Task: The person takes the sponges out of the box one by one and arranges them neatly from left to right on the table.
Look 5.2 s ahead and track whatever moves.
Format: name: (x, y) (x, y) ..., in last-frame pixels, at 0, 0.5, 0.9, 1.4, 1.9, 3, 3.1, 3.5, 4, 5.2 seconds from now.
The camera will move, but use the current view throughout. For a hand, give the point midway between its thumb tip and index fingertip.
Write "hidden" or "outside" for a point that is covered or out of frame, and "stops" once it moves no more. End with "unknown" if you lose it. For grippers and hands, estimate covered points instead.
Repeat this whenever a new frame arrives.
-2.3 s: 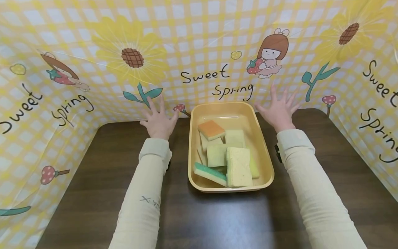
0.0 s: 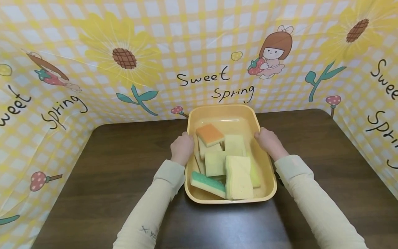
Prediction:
yellow plastic tray: (228, 153) (229, 160) (229, 166) (229, 173) (229, 180) stops
thick pale yellow wavy-edged sponge: (239, 178) (241, 187) (242, 195) (242, 204) (242, 213) (243, 214) (243, 214) (243, 214) (242, 215) (236, 215)
flat dull yellow sponge: (216, 163) (217, 171) (218, 177) (219, 183) (222, 190) stops
flat pale yellow sponge with green backing: (234, 145) (236, 152) (236, 157) (236, 161) (236, 168) stops
left hand: (183, 137) (182, 143) (180, 148) (180, 153) (179, 159) stops
right hand: (251, 134) (253, 140) (254, 145) (255, 149) (255, 155) (251, 180) (247, 196) (245, 217) (247, 230) (242, 223)

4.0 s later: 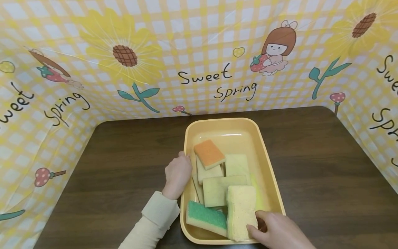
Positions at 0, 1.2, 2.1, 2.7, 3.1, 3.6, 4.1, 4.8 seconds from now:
thick pale yellow wavy-edged sponge: (243, 213) (236, 213) (269, 131) (273, 113) (269, 121) (267, 123) stops
right hand: (247, 227) (242, 220) (272, 143) (274, 122) (272, 127) (269, 129) stops

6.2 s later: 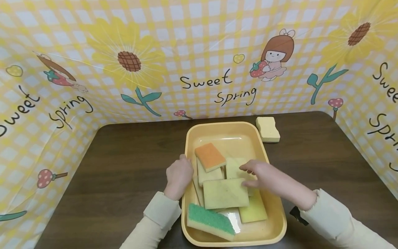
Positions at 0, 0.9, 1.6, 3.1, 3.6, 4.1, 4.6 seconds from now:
flat dull yellow sponge: (226, 194) (226, 194) (226, 194) (231, 181) (243, 152) (273, 114) (285, 108)
right hand: (234, 175) (231, 182) (233, 183) (242, 178) (257, 153) (282, 124) (291, 119)

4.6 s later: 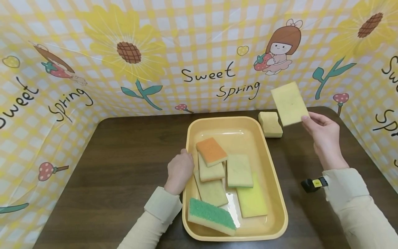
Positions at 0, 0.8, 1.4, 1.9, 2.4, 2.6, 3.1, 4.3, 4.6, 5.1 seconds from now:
flat dull yellow sponge: (290, 104) (298, 111) (296, 121) (291, 123) stops
right hand: (295, 115) (299, 121) (296, 129) (292, 131) (290, 132) (290, 133) (290, 133) (296, 126) (293, 121) (266, 128)

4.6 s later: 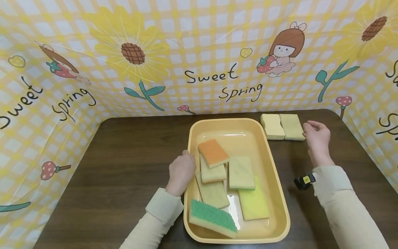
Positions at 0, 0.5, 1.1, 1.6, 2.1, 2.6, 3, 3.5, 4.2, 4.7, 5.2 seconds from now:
right hand: (296, 123) (269, 130) (247, 152) (242, 167) (242, 174) (241, 176) (242, 174) (242, 175) (241, 176) (241, 173) (244, 168)

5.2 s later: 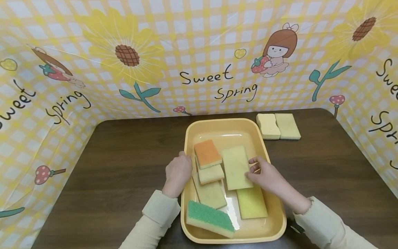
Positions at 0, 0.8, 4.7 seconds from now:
flat pale yellow sponge with green backing: (238, 168) (254, 148) hidden
right hand: (240, 168) (257, 150) unknown

